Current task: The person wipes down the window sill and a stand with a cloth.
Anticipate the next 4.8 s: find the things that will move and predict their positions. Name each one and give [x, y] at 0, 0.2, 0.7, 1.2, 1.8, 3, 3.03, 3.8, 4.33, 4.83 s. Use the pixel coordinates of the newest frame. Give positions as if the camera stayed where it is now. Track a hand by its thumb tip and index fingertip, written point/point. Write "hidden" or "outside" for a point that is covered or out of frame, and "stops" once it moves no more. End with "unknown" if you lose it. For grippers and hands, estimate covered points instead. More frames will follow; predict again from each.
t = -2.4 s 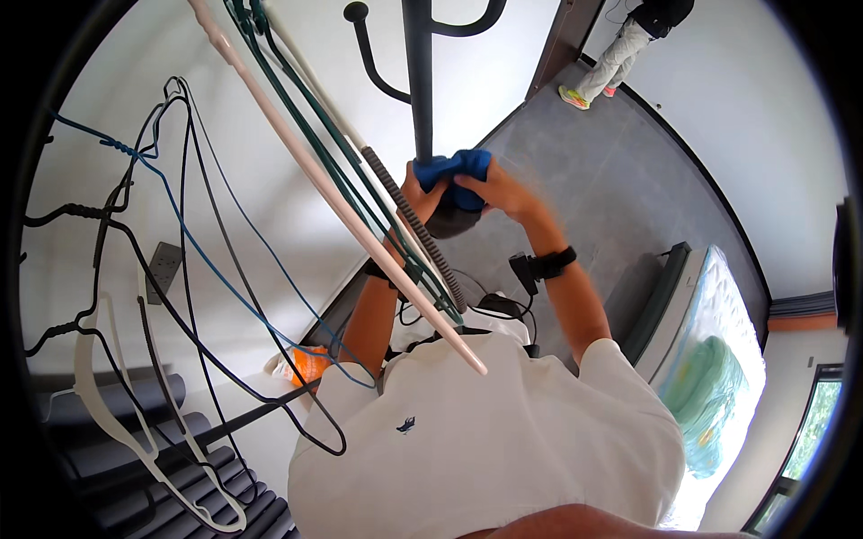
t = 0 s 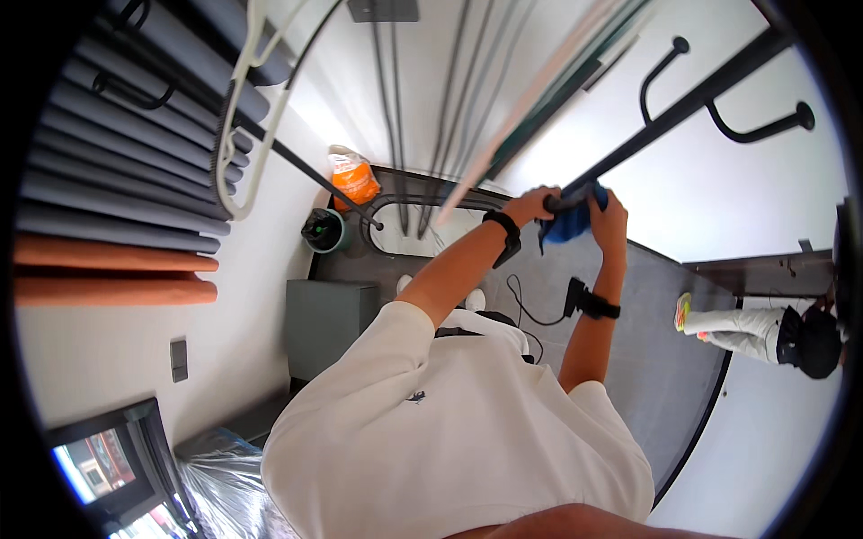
blue and grey cloth: [572, 216] [519, 261] [337, 199] [214, 112] [259, 146] [337, 212] [331, 204] [368, 211] [378, 228] [329, 179]
left hand: [548, 210]/[553, 192] [505, 229]/[504, 228] [325, 186]/[331, 194] [212, 106]/[224, 91] unknown
right hand: [587, 185]/[592, 182] [518, 212]/[525, 212] [359, 178]/[374, 180] [183, 105]/[199, 73] [245, 128]/[259, 107] [309, 188]/[330, 166] [299, 181]/[320, 158] [342, 212]/[352, 194] [362, 239]/[371, 212] [329, 189]/[332, 145]

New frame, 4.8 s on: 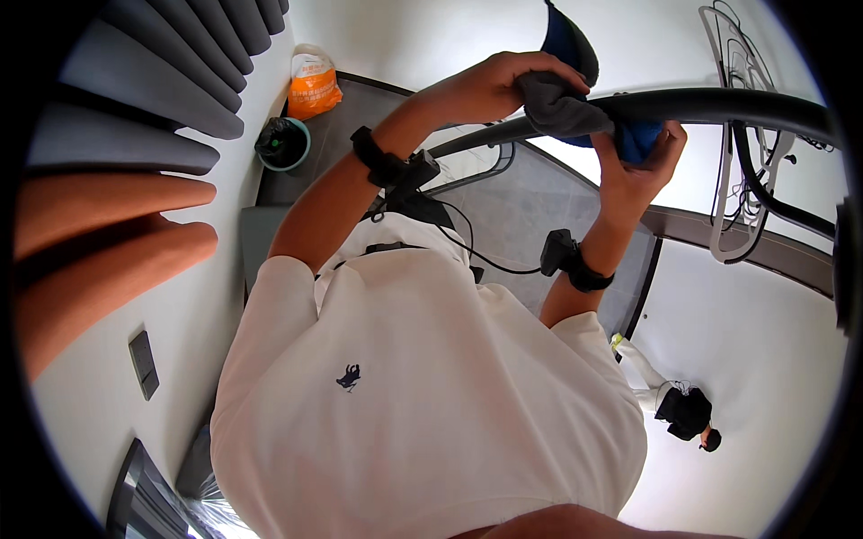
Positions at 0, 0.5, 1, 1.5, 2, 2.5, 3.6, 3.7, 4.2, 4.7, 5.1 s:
blue and grey cloth: [583, 108] [488, 152] [587, 129] [528, 120] [513, 127] [565, 137] [721, 143] [747, 179] [835, 211] [770, 124] [751, 64]
left hand: [544, 93]/[578, 81] [471, 155]/[494, 131] [559, 115]/[583, 78] unknown
right hand: [586, 121]/[644, 102] [478, 168]/[483, 119] [567, 155]/[600, 93] [531, 146]/[536, 100] [532, 149]/[537, 126] [543, 150]/[542, 94] [724, 189]/[724, 136] [752, 206]/[750, 160] unknown

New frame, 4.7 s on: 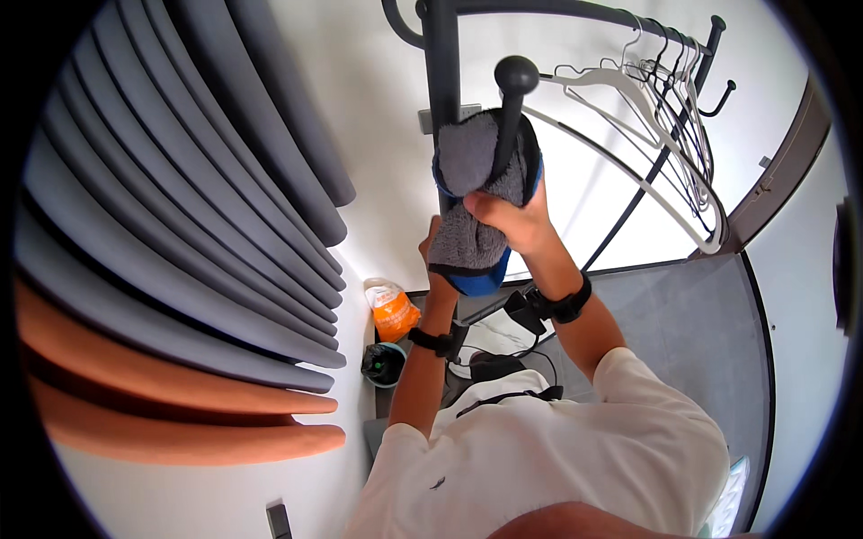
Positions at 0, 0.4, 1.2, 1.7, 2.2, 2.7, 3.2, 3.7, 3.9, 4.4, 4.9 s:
blue and grey cloth: [483, 195] [437, 195] [370, 153] [411, 179] [404, 198] [394, 345] [446, 466] outside outside outside outside
left hand: [462, 252]/[459, 225] [452, 250]/[437, 229] [407, 211]/[384, 198] [424, 224]/[405, 206] [410, 230]/[390, 224] [397, 359]/[371, 353] [434, 485]/[397, 480] outside outside outside outside
right hand: [471, 191]/[474, 126] [419, 214]/[430, 137] [381, 180]/[367, 121] [398, 185]/[420, 126] [382, 178]/[416, 131] [400, 340]/[381, 315] [451, 461]/[433, 460] outside outside outside outside

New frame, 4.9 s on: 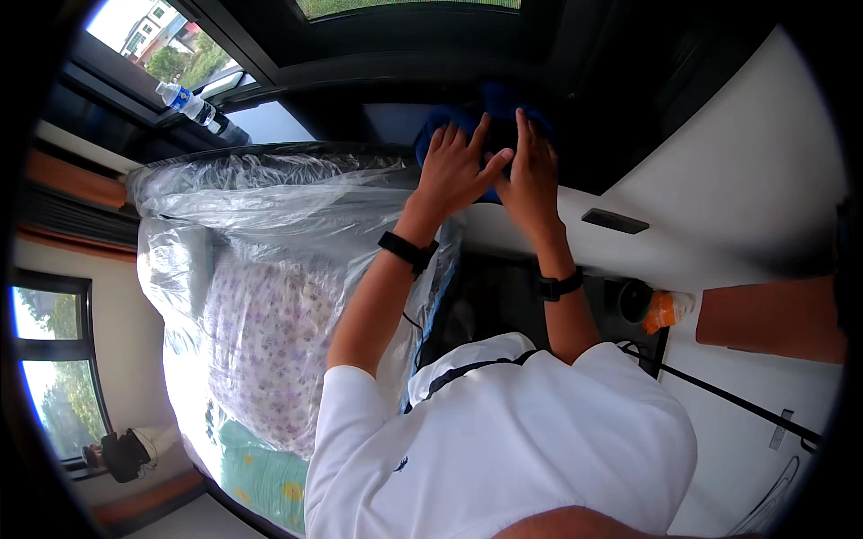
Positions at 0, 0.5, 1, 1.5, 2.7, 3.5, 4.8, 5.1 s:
blue and grey cloth: [485, 137] [485, 136] [397, 122] [347, 104] [241, 122] [309, 121] [304, 110] [262, 130]
left hand: [508, 152]/[483, 110] [509, 141]/[493, 102] [393, 167]/[388, 99] [351, 116]/[342, 97] [232, 131]/[223, 118] [304, 133]/[299, 96] [291, 113]/[295, 89] [259, 137]/[258, 109]
right hand: [495, 154]/[524, 110] [497, 176]/[512, 117] [411, 139]/[406, 106] [380, 100]/[367, 88] [247, 123]/[248, 119] [327, 128]/[314, 118] [306, 134]/[328, 117] [271, 146]/[280, 130]

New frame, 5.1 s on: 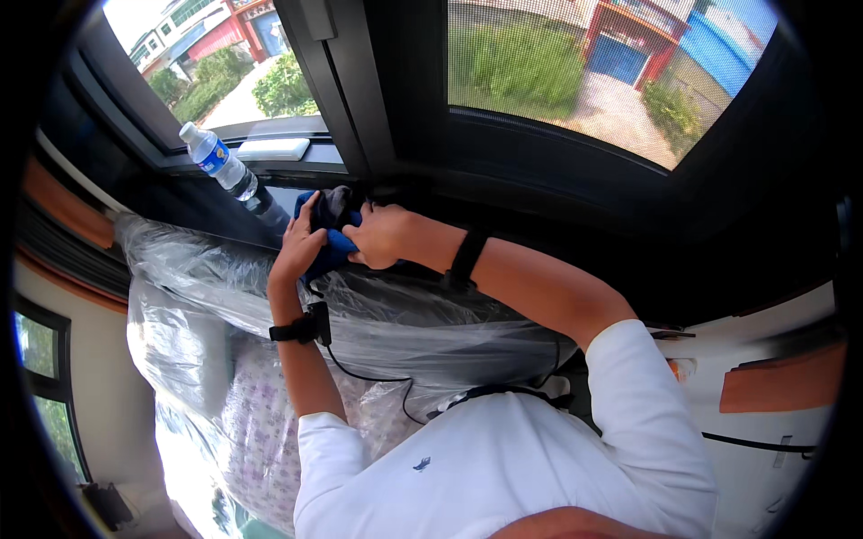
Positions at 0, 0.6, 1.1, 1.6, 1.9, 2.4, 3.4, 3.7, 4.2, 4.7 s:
blue and grey cloth: [333, 226] [521, 264] [552, 259] [474, 260] [547, 284] [492, 262] [399, 256] [406, 255] [459, 254] [379, 249]
left hand: [325, 234]/[319, 192] [491, 260]/[501, 203] [512, 253]/[519, 218] [427, 247]/[435, 202] [527, 281]/[556, 246] [440, 250]/[449, 212] [340, 221]/[354, 197] [334, 202]/[332, 193] [415, 229]/[381, 208] [325, 224]/[297, 208]
right hand: [356, 257]/[360, 232] [540, 310]/[543, 285] [562, 296]/[583, 250] [484, 309]/[475, 264] [568, 325]/[559, 285] [511, 315]/[508, 267] [438, 325]/[424, 281] [458, 338]/[440, 288] [506, 317]/[502, 266] [429, 321]/[417, 280]

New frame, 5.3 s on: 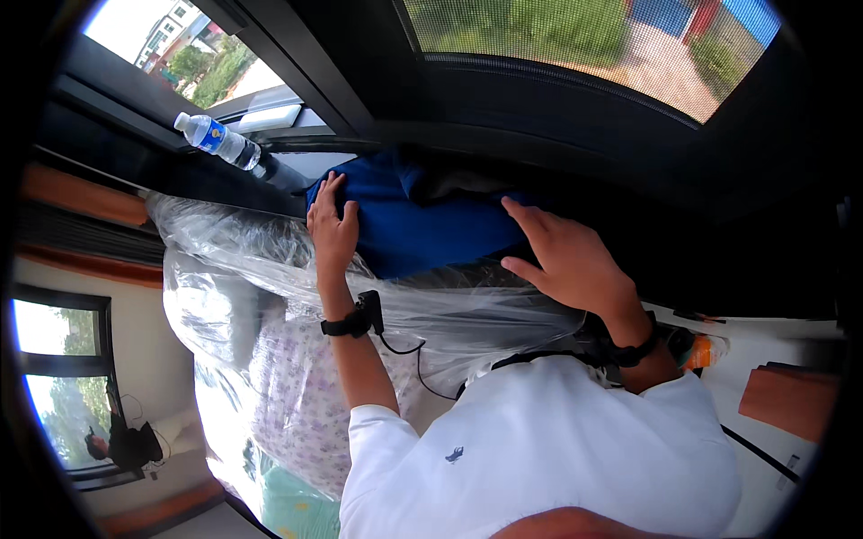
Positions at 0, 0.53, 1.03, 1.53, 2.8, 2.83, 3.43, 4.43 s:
blue and grey cloth: [418, 216] [443, 220] [430, 233] [550, 233] [474, 202] [471, 203] [675, 271] [582, 271]
left hand: [354, 194]/[341, 168] [393, 200]/[363, 173] [410, 244]/[422, 211] [561, 277]/[545, 219] [469, 256]/[465, 171] [457, 253]/[452, 169] [647, 286]/[671, 242] [556, 258]/[574, 204]
right hand: [509, 254]/[511, 210] [510, 264]/[518, 231] [453, 247]/[430, 202] [578, 227]/[560, 185] [485, 237]/[507, 207] [474, 239]/[498, 208] [654, 319]/[675, 291] [582, 312]/[601, 283]

